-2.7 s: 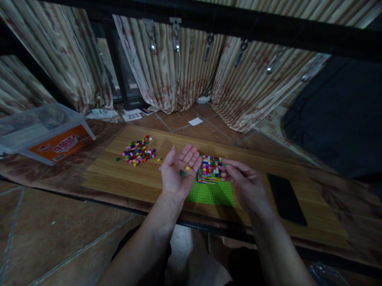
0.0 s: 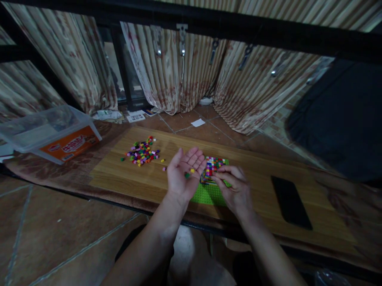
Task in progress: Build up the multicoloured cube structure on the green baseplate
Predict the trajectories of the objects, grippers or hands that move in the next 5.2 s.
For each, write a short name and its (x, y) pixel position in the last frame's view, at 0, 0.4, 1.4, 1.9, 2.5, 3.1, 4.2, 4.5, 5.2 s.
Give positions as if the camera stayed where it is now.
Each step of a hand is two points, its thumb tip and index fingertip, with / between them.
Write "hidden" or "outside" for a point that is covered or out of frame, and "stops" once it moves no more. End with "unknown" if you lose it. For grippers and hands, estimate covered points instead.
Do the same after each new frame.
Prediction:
small dark green brick: (187, 175) (195, 177) (189, 173) (186, 172) (184, 173) (188, 175) (220, 172) (230, 170) (218, 173)
small yellow brick: (192, 171) (202, 173) (214, 172) (218, 172) (216, 173) (215, 173) hidden hidden hidden
left hand: (183, 150)/(195, 149) (187, 148)/(209, 149) (181, 146)/(199, 144) (178, 146)/(194, 145) (177, 146)/(192, 146) (182, 148)/(197, 148) (191, 148)/(211, 149) (182, 146)/(199, 147) (179, 146)/(194, 146)
right hand: (214, 177)/(212, 177) (222, 173)/(217, 167) (233, 171)/(229, 167) (221, 176)/(217, 175) (217, 174)/(216, 176) (216, 174)/(214, 175) (224, 178)/(219, 175) (231, 174)/(228, 173) (220, 175)/(220, 173)

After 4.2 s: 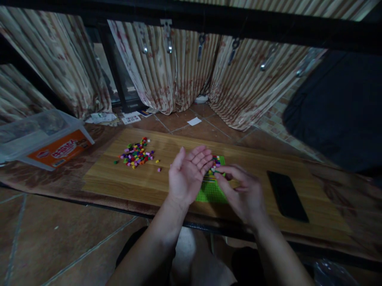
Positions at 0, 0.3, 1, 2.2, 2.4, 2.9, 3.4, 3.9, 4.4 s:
small dark green brick: (213, 170) (224, 168) (213, 171) hidden hidden hidden hidden hidden hidden
small pink brick: (159, 169) (159, 169) (159, 169) (159, 169) (159, 169) (159, 169) (176, 164) (190, 160) (224, 167)
left hand: (183, 147)/(203, 147) (173, 145)/(191, 146) (171, 146)/(186, 145) (160, 168)/(157, 163) (159, 171)/(159, 166) (172, 167)/(173, 168) (178, 166)/(180, 167) (196, 163)/(195, 163) (221, 176)/(223, 170)
right hand: (217, 176)/(213, 174) (225, 171)/(222, 170) (214, 173)/(215, 171) (231, 165)/(231, 165) (233, 166)/(232, 166) (236, 164)/(235, 164) (233, 165)/(231, 165) (230, 167)/(226, 165) (220, 172)/(216, 170)

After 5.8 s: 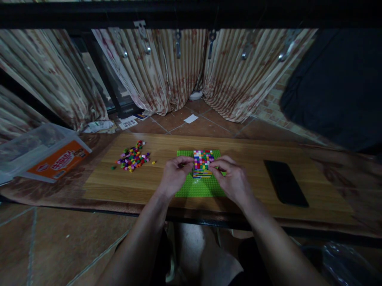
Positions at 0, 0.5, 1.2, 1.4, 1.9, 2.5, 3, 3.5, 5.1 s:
small pink brick: hidden hidden hidden (204, 156) (213, 162) (216, 159) (210, 161) (210, 162) hidden
left hand: (194, 165)/(196, 163) (196, 165)/(196, 164) (197, 160)/(197, 157) (208, 162)/(205, 155) (214, 163)/(214, 158) (194, 153)/(192, 151) (195, 161)/(195, 157) (195, 163)/(196, 159) (141, 169)/(134, 163)
right hand: (211, 168)/(208, 169) (210, 168)/(206, 172) (222, 159)/(218, 157) (215, 165)/(210, 159) (216, 166)/(212, 165) (219, 160)/(215, 161) (212, 162)/(207, 163) (212, 162)/(209, 164) (230, 156)/(229, 154)

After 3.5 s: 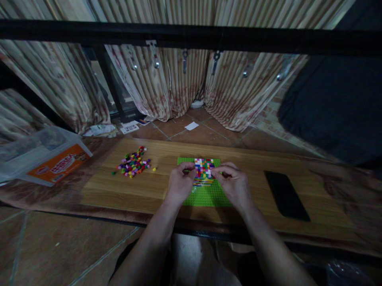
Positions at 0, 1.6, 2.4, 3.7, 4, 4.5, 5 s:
small light purple brick: hidden hidden hidden hidden (158, 161) (220, 176) (230, 165)
left hand: (196, 171)/(197, 167) (141, 176)/(135, 169) (139, 174)/(140, 169) (149, 173)/(148, 173) (159, 163)/(159, 163) (218, 180)/(223, 174) (201, 168)/(203, 159)
right hand: (213, 171)/(210, 173) (231, 166)/(231, 164) (227, 167)/(226, 166) (225, 167)/(224, 167) (223, 165)/(223, 164) (223, 175)/(217, 171) (230, 169)/(229, 165)

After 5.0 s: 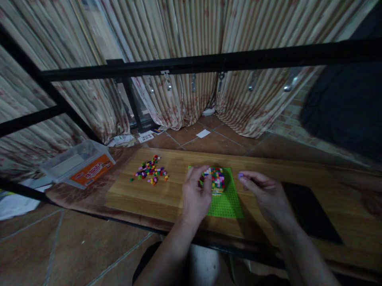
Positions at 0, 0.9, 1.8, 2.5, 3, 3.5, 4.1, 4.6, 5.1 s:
small light purple brick: (241, 175) (221, 184) stops
left hand: (210, 177)/(212, 168) (208, 179)/(207, 175) (209, 180)/(207, 177) (170, 174)/(172, 170) (160, 172)/(161, 168) (163, 175)/(162, 173) (149, 170)/(151, 175) (146, 174)/(148, 170) (151, 179)/(156, 174)
right hand: (240, 179)/(239, 174) (220, 185)/(220, 181) (222, 184)/(222, 182) (235, 180)/(235, 177) (233, 181)/(234, 179) (231, 182)/(231, 180) (230, 182)/(230, 181) (227, 184)/(227, 182) (227, 184)/(228, 182)

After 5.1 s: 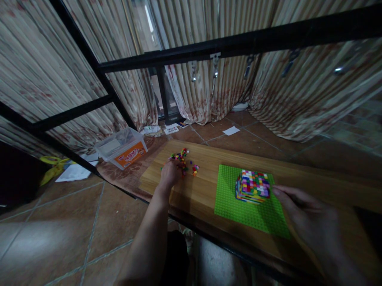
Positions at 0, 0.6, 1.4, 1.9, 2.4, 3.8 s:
left hand: (179, 170)/(183, 166) (178, 170)/(184, 168) (174, 171)/(178, 167) (175, 173)/(176, 170) (177, 178)/(181, 176) (174, 162)/(175, 160)

